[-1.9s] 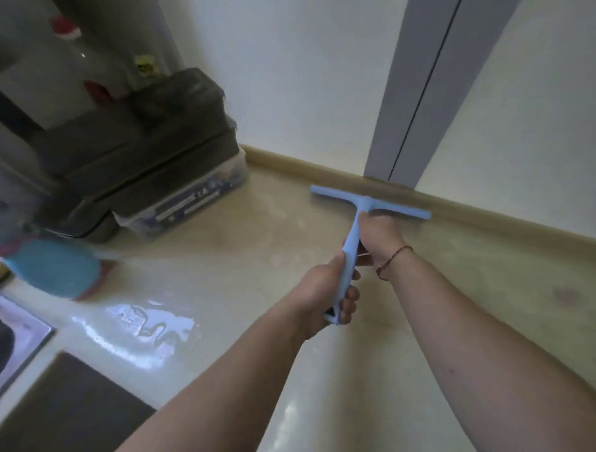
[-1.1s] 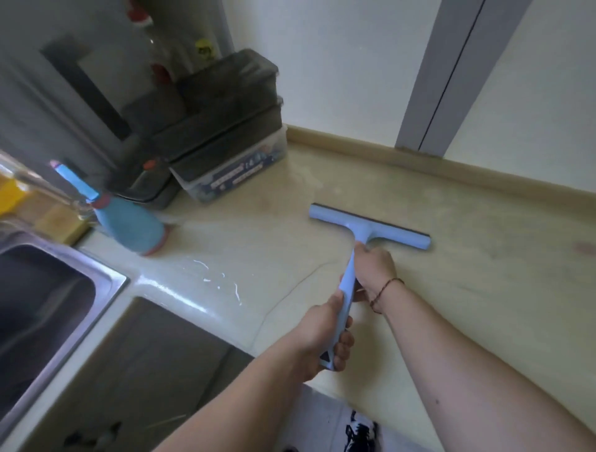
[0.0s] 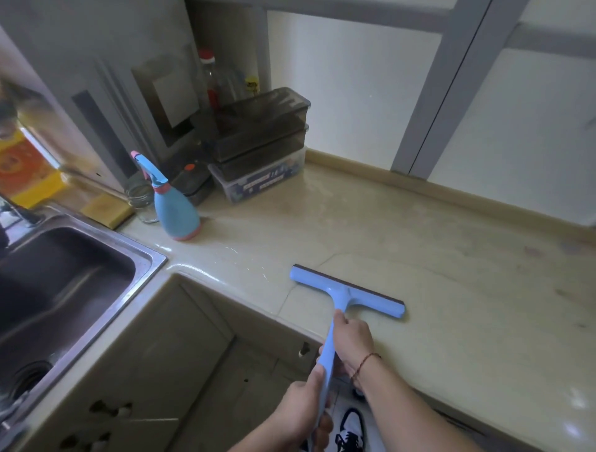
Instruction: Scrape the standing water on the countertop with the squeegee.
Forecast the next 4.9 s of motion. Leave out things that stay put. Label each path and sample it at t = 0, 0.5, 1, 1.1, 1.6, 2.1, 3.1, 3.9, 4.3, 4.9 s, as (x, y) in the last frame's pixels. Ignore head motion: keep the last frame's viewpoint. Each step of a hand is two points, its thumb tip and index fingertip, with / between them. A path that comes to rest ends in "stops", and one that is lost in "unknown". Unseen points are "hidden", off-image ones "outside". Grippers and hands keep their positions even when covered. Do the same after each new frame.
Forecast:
light blue squeegee: (339, 310) (344, 312) (472, 221) (476, 214) (473, 224) (452, 300) (452, 369) (570, 246) (560, 239) (568, 324)
left hand: (317, 362)/(325, 405) (326, 364)/(342, 412) (465, 252)/(474, 277) (475, 241)/(485, 264) (471, 251)/(482, 275) (446, 353)/(460, 391) (440, 435)/outside (573, 275)/(589, 299) (570, 269)/(588, 291) (583, 384)/outside
right hand: (336, 309)/(327, 336) (338, 310)/(327, 338) (466, 219)/(457, 238) (470, 213)/(460, 230) (466, 225)/(456, 240) (445, 298)/(433, 323) (446, 360)/(440, 391) (559, 248)/(549, 261) (549, 240)/(532, 255) (559, 325)/(545, 340)

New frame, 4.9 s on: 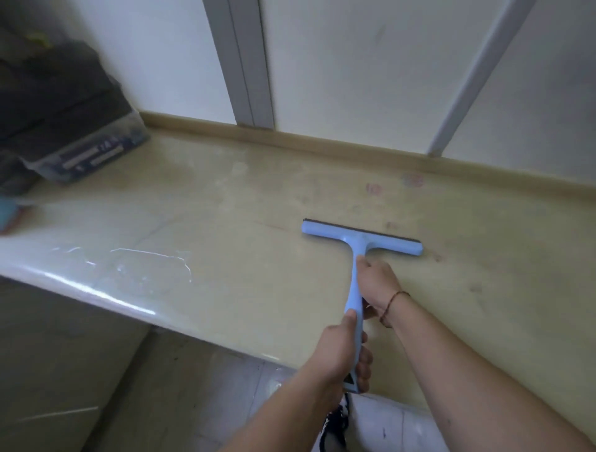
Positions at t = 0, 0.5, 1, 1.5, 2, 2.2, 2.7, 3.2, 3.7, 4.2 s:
light blue squeegee: (358, 255) (347, 323) (344, 358) (431, 273) (476, 186) (469, 189) (475, 266) (482, 374) (488, 399) (547, 339)
left hand: (351, 311)/(364, 341) (337, 401)/(354, 446) (337, 442)/outside (425, 345)/(445, 382) (480, 219)/(497, 239) (477, 221)/(494, 240) (480, 323)/(501, 359) outside outside (562, 435)/outside
right hand: (360, 257)/(355, 274) (351, 317)/(344, 338) (347, 353)/(340, 386) (426, 275)/(419, 303) (468, 183)/(456, 204) (462, 196)/(451, 202) (464, 265)/(447, 287) (475, 363)/(452, 385) (482, 383)/(468, 414) (540, 334)/(527, 367)

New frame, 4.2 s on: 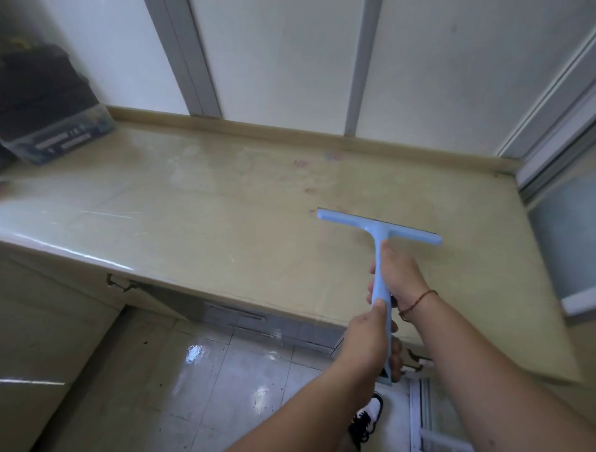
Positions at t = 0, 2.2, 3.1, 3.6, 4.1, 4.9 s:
light blue squeegee: (379, 245) (430, 271) (440, 290) (479, 183) (460, 187) (475, 298)
right hand: (382, 247)/(373, 271) (440, 281)/(433, 290) (442, 290)/(426, 304) (474, 188)/(468, 196) (466, 196)/(457, 204) (486, 305)/(472, 315)

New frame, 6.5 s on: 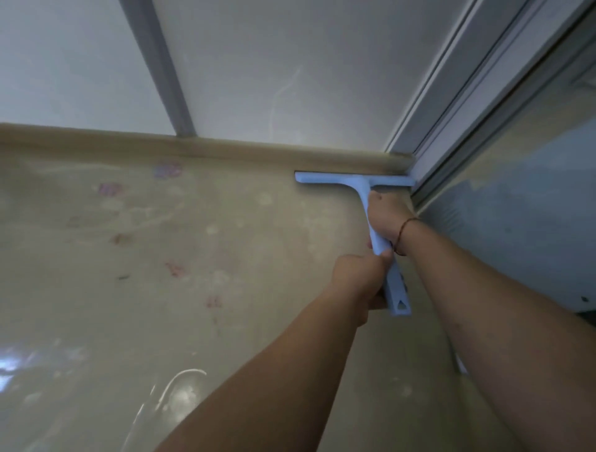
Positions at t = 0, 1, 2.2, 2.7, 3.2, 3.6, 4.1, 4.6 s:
light blue squeegee: (366, 198) (407, 439) outside outside outside outside outside outside
right hand: (377, 196)/(369, 209) (420, 440)/outside outside outside outside outside outside outside

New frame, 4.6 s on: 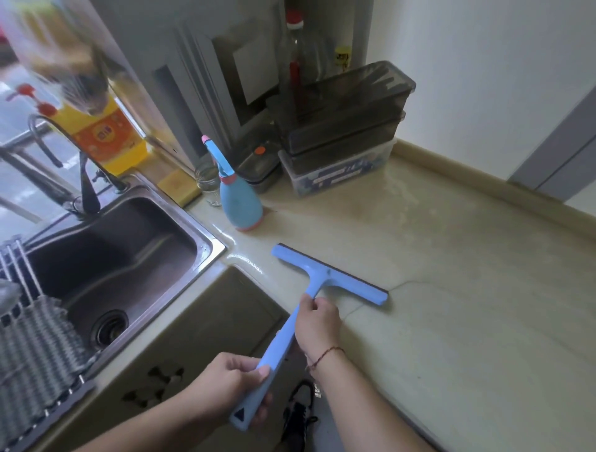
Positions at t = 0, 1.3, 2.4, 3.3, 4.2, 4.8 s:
light blue squeegee: (313, 290) (409, 293) (564, 243) (528, 382) outside outside
left hand: (273, 373)/(269, 397) (372, 378)/(371, 389) (565, 298)/(556, 310) outside outside outside
right hand: (307, 295)/(305, 314) (399, 299)/(392, 314) (558, 239)/(551, 254) (514, 374)/(493, 388) outside outside

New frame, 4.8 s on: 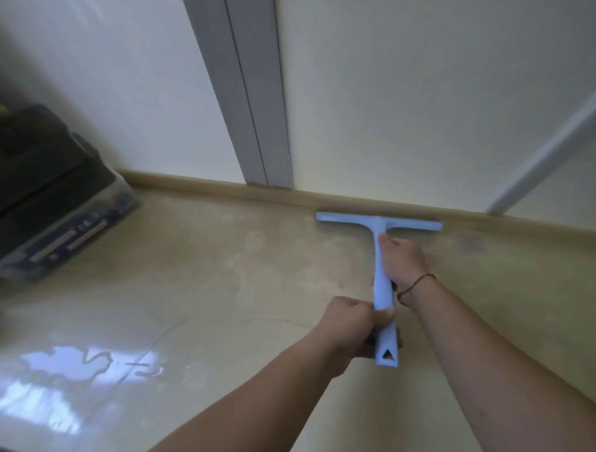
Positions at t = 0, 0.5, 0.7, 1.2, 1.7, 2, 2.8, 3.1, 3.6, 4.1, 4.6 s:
light blue squeegee: (378, 239) (379, 309) (380, 402) outside (489, 380) (505, 271) (529, 382) outside outside outside outside
left hand: (391, 314)/(392, 324) (396, 416)/(395, 427) outside outside outside (540, 355)/(542, 373) outside outside outside outside outside
right hand: (378, 233)/(373, 258) (381, 301)/(375, 325) (379, 383)/(374, 420) outside (483, 374)/(469, 385) (502, 267)/(497, 287) (527, 372)/(510, 393) outside outside outside outside

